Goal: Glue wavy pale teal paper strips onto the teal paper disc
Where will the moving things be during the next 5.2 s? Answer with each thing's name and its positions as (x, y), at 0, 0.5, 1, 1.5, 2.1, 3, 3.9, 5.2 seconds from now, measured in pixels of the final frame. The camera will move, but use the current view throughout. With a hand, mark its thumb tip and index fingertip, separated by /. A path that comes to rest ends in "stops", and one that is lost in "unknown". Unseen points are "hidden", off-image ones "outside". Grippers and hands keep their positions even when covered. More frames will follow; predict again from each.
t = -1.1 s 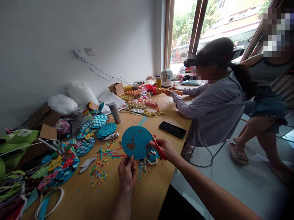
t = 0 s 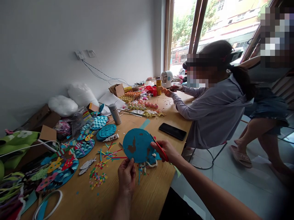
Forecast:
teal paper disc with wavy strips: (138, 145) (140, 146) (141, 147) (142, 148) (144, 148) (143, 149) (146, 150) (146, 150)
red-handled scissors: (161, 150) (163, 148) (164, 148) (165, 149) (169, 149) (168, 148) (169, 146) (170, 147)
right hand: (150, 144)/(159, 151) (151, 143)/(161, 149) (152, 144)/(164, 148) (153, 145)/(166, 149) (156, 147)/(169, 149) (155, 147)/(165, 149) (156, 148)/(166, 147) (156, 148)/(168, 147)

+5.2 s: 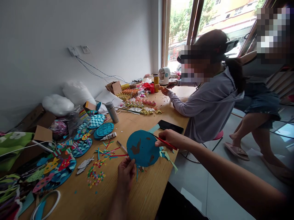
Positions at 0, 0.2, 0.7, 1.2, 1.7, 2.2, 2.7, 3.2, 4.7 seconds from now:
teal paper disc with wavy strips: (143, 148) (143, 148) (143, 148) (143, 148) (143, 148) (138, 151) (127, 165) (126, 169) (82, 186)
red-handled scissors: (167, 144) (167, 144) (167, 143) (166, 143) (165, 142) (161, 144) (151, 153) (150, 158) (138, 204)
left hand: (135, 160)/(133, 161) (135, 160)/(132, 160) (135, 159)/(132, 161) (135, 159)/(132, 160) (135, 159)/(131, 161) (129, 164)/(126, 165) (118, 180)/(115, 181) (116, 184)/(114, 184) (73, 215)/(70, 216)
right hand: (153, 145)/(166, 144) (153, 145)/(166, 144) (153, 145)/(164, 144) (152, 144)/(164, 143) (152, 144)/(164, 142) (148, 149)/(158, 146) (137, 160)/(148, 156) (135, 164)/(149, 158) (138, 205)/(135, 192)

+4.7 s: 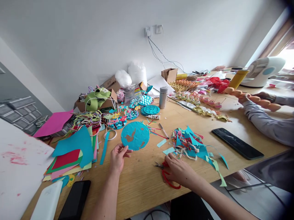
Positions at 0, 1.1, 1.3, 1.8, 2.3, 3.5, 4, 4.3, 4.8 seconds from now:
teal paper disc with wavy strips: (135, 136) (145, 144) (147, 140) (142, 143) (141, 147) (142, 154) (142, 154) (142, 154) (140, 149)
left hand: (129, 146)/(126, 146) (131, 150)/(132, 149) (127, 147)/(126, 142) (124, 143)/(129, 144) (128, 146)/(129, 149) (130, 147)/(130, 154) (129, 147)/(128, 154) (128, 146)/(128, 154) (128, 146)/(130, 149)
right hand: (168, 176)/(166, 166) (159, 142)/(158, 144) (161, 142)/(158, 141) (155, 146)/(154, 146) (158, 137)/(154, 139) (148, 135)/(149, 143) (149, 142)/(155, 149) (150, 141)/(156, 148) (154, 135)/(152, 144)

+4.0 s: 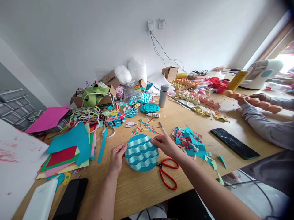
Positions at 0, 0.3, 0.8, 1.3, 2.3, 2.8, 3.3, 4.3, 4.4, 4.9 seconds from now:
teal paper disc with wavy strips: (142, 153) (142, 152) (140, 148) (139, 147) (141, 139) (140, 138) (140, 137) (139, 138) (138, 138) (119, 131)
left hand: (128, 145)/(128, 153) (128, 144)/(127, 152) (128, 145)/(130, 147) (127, 144)/(129, 146) (133, 148)/(134, 147) (130, 145)/(133, 146) (133, 147)/(135, 144) (131, 147)/(132, 148) (130, 146)/(130, 147) (113, 141)/(113, 141)
right hand: (149, 141)/(155, 148) (150, 140)/(156, 147) (155, 134)/(152, 143) (151, 141)/(154, 149) (156, 136)/(156, 145) (152, 141)/(152, 149) (152, 141)/(151, 149) (151, 141)/(151, 149) (153, 140)/(150, 148) (172, 155)/(171, 154)

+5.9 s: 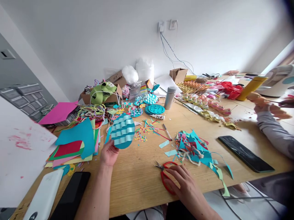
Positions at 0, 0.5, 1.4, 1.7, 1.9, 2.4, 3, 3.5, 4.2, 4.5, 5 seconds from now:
teal paper disc with wavy strips: (123, 131) (114, 130) (138, 145) (150, 141) (149, 142) (155, 127) (158, 104) (155, 109) stops
white glue tube: (158, 117) (158, 117) (158, 117) (158, 117) (158, 117) (158, 117) (158, 117) (158, 117) (157, 116) (161, 117) (166, 121)
left hand: (114, 139)/(114, 139) (107, 140)/(106, 141) (127, 148)/(126, 150) (139, 142)/(138, 146) (139, 143)/(139, 147) (134, 141)/(140, 140) (137, 142)/(142, 142) (137, 145)/(141, 144) (138, 144)/(142, 144) stops
right hand: (166, 179)/(163, 172) (168, 176)/(164, 169) (166, 157)/(161, 158) (169, 132)/(162, 135) (167, 132)/(162, 136) (166, 121)/(166, 123) (166, 101)/(165, 102) (164, 103)/(165, 104) (158, 116)/(161, 115) (164, 120)/(165, 120) (146, 123)/(146, 121)

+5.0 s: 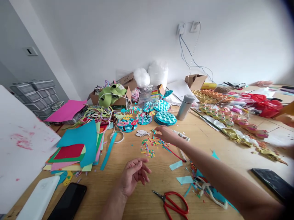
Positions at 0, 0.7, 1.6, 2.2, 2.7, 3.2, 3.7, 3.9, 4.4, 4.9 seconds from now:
white paper fish cutouts: (142, 133) (139, 133) (143, 131) (139, 129) (131, 155) (134, 160) (133, 159) (133, 161) (136, 136) (141, 131)
left hand: (143, 162)/(148, 162) (143, 162)/(148, 161) (144, 163)/(149, 162) (139, 157)/(142, 154) (132, 153)/(130, 148) (140, 160)/(137, 159) (140, 158)/(133, 155) (141, 158)/(134, 155) (131, 154)/(124, 148) (134, 155)/(128, 149)
right hand: (154, 135)/(155, 132) (139, 134)/(140, 132) (145, 132)/(142, 131) (145, 133)/(139, 131) (134, 147)/(131, 144) (134, 143)/(130, 149) (139, 159)/(136, 157) (142, 159)/(137, 159) (139, 136)/(138, 136) (142, 130)/(143, 128)

